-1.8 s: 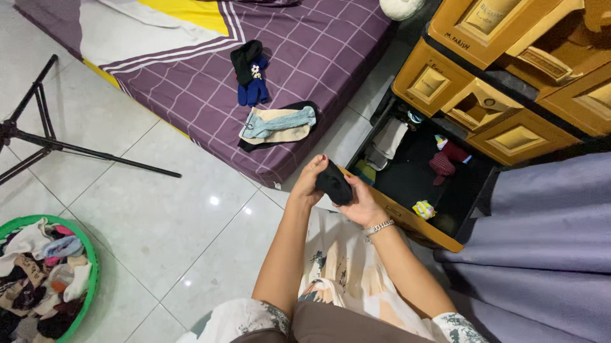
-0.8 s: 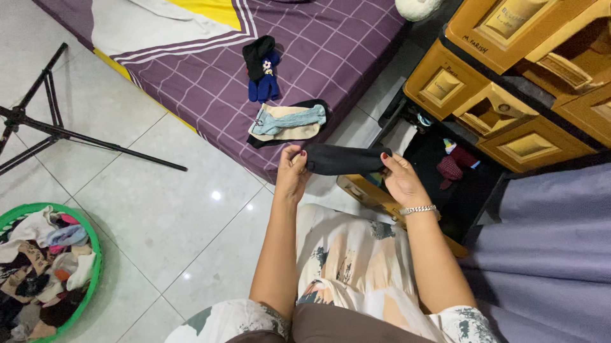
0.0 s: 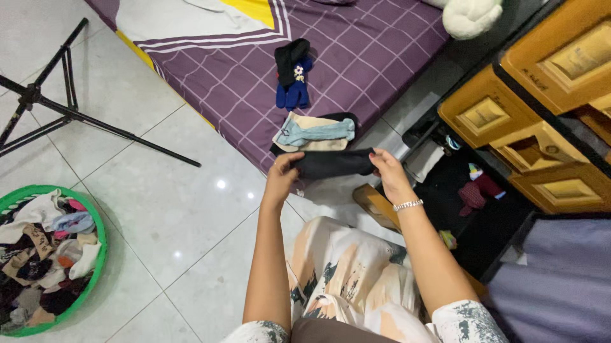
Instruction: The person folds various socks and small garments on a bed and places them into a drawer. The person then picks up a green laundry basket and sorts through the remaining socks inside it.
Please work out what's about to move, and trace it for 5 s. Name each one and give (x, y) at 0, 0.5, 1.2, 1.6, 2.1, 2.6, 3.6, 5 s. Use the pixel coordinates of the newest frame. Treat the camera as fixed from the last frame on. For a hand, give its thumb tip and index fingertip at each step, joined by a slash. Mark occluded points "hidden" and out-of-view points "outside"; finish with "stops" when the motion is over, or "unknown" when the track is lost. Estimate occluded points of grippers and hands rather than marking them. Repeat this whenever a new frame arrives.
plain black sock: (333, 164) (317, 123) (315, 124) (306, 131) (306, 131) hidden hidden hidden
black sock with red mark: (289, 59) (289, 59) (302, 43) (353, 105) (355, 169) (319, 129) (312, 132) (303, 129)
stack of blue, cream and black socks: (316, 132) (316, 132) (316, 132) (316, 132) (316, 132) (316, 132) (316, 132) (296, 132)
blue gloves with flower print: (294, 89) (294, 89) (294, 89) (294, 89) (294, 89) (294, 89) (366, 131) (276, 158)
left hand: (297, 173)/(302, 156) (293, 137)/(289, 122) (332, 156)/(322, 128) (321, 126)/(306, 110) (353, 148)/(352, 153) (298, 119)/(283, 109) (328, 145)/(342, 153) (273, 155)/(270, 149)
right hand: (372, 158)/(368, 156) (350, 110)/(355, 109) (313, 44)/(313, 37) (351, 72)/(350, 56) (363, 173)/(357, 162) (335, 123)/(340, 113) (382, 157)/(377, 137) (311, 135)/(315, 109)

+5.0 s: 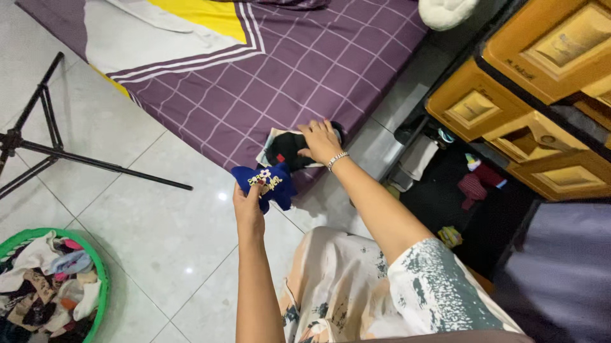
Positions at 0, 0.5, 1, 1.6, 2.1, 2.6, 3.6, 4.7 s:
black sock with red mark: (289, 150) (359, 164) (443, 188) (426, 161) hidden hidden hidden hidden
stack of blue, cream and black socks: (282, 154) (348, 176) (436, 209) (422, 169) hidden hidden hidden hidden
blue gloves with flower print: (265, 183) (289, 143) (299, 112) stops
green laundry basket of socks: (46, 291) (46, 291) (46, 291) (46, 291) (46, 291) (46, 291) (46, 291) outside
left hand: (260, 183)/(256, 176) (286, 143)/(277, 129) (372, 173)/(358, 153) (379, 185)/(366, 164) (380, 185)/(366, 167) (369, 191)/(354, 171) (153, 276)/(140, 278) (91, 309)/(90, 305)
right hand: (299, 154)/(299, 127) (370, 165)/(371, 157) (450, 189)/(450, 181) (414, 170)/(436, 173) (396, 166)/(414, 147) (415, 198)/(428, 183) (144, 302)/(125, 287) (86, 308)/(78, 293)

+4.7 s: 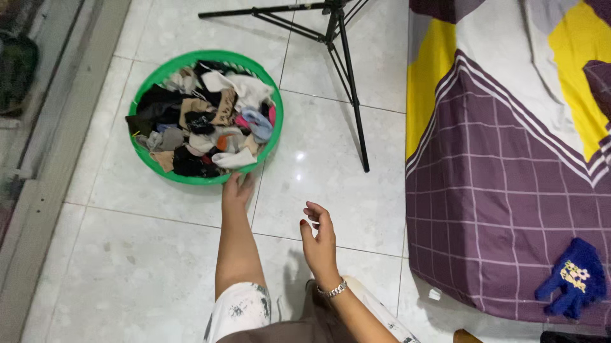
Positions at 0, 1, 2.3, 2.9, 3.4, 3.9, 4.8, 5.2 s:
blue gloves with flower print: (573, 277) (573, 277) outside outside stops
green laundry basket of socks: (205, 117) (463, 203) (523, 230) (553, 240) (575, 244) (562, 238) outside outside
left hand: (241, 172)/(239, 166) (389, 266)/(390, 262) (451, 273)/(426, 248) (490, 278)/(473, 250) (449, 221)/(452, 204) (456, 225)/(463, 199) (572, 215)/(567, 197) outside
right hand: (303, 222)/(309, 205) outside outside (587, 266)/(590, 259) (484, 260)/(490, 243) outside/(608, 256) outside (551, 331)/(530, 318)

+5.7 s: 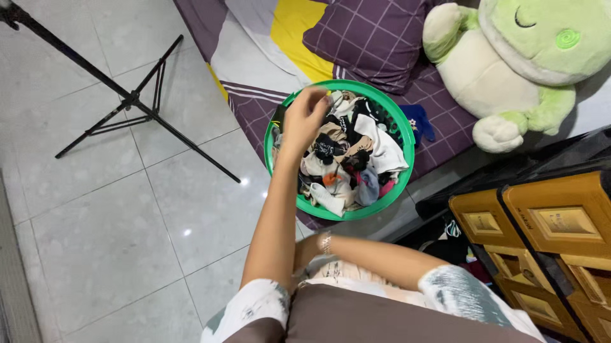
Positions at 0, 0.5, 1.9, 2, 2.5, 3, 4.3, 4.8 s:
green laundry basket of socks: (339, 150) (341, 137) (349, 149) stops
black sock with white trim: hidden hidden hidden hidden hidden (364, 109) (374, 118) (414, 139)
black sock with white trim: hidden hidden hidden hidden hidden hidden (313, 133) (344, 123)
whitish sock with orange patch: (327, 175) (327, 175) (361, 156) (375, 143) (361, 148) (357, 184) stops
left hand: (326, 102)/(322, 95) (296, 156)/(285, 132) (306, 181)/(294, 161) (306, 182)/(294, 161) (334, 153)/(327, 135) (330, 189)/(329, 170) (300, 133)/(301, 125) (325, 104)/(339, 110)
right hand: (287, 249)/(280, 243) (369, 160)/(369, 148) (373, 150)/(380, 146) (387, 144)/(395, 144) (373, 148)/(377, 138) (365, 129)/(366, 123) (391, 109)/(395, 103) (430, 131)/(432, 117)

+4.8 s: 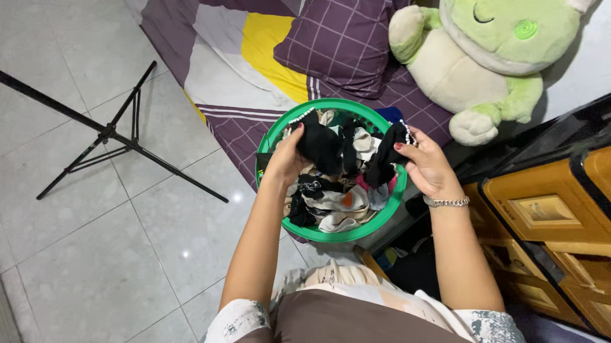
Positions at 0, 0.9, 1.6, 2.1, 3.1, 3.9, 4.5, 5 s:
black sock with white trim: (387, 152) (389, 163) (363, 169) (348, 159) (322, 154) (335, 164) (348, 176) (343, 183)
black sock with white trim: (320, 143) (332, 152) (358, 166) (343, 157) (320, 152) (334, 162) (346, 176) (343, 183)
left hand: (299, 126)/(314, 130) (319, 143)/(329, 147) (345, 155)/(354, 152) (311, 137)/(337, 139) (278, 135)/(302, 128) (332, 165)/(329, 154) (338, 185)/(348, 160) (338, 193)/(342, 167)
right hand: (400, 144)/(400, 130) (402, 153)/(402, 149) (388, 148)/(383, 144) (381, 172)/(376, 164) (352, 186)/(355, 175) (350, 172)/(349, 161) (351, 177)/(359, 170) (356, 178)/(352, 175)

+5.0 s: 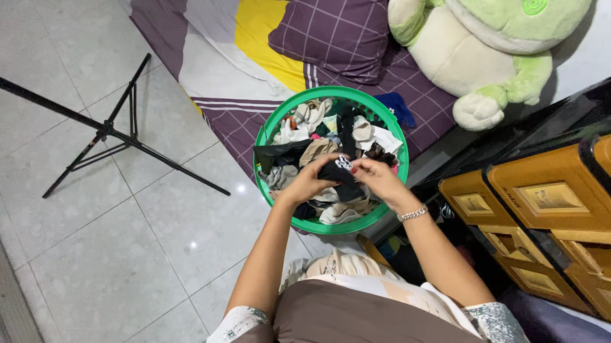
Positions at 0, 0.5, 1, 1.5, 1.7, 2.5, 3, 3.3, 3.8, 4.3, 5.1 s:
green laundry basket of socks: (331, 160) (331, 160) (331, 160) (331, 160) (331, 160) (331, 160) (331, 160) (331, 160) (334, 163) (303, 138) (288, 143)
black sock with white trim: (341, 176) (343, 160) (352, 164) (356, 171) (355, 173) (385, 191) (440, 274) (449, 277) (435, 204) (371, 172) (386, 119)
black sock with white trim: (341, 176) (343, 160) (352, 164) (356, 171) (355, 173) (385, 191) (440, 274) (449, 277) (435, 204) (371, 172) (386, 119)
left hand: (336, 187)/(340, 160) (340, 172)/(331, 170) (337, 170)/(330, 162) (344, 180)/(352, 173) (342, 178)/(349, 167) (355, 182)/(351, 174) (368, 195)/(368, 192) (360, 194)/(360, 190) (366, 243)/(381, 220) (289, 200)/(296, 195) (318, 212)/(312, 193)
right hand: (354, 171)/(350, 167) (351, 174)/(350, 170) (370, 166)/(363, 164) (366, 156)/(364, 154) (364, 159)/(356, 159) (378, 196)/(382, 188) (434, 277)/(447, 278) (466, 274)/(469, 279) (443, 208)/(440, 205) (381, 174)/(380, 170) (395, 118)/(399, 119)

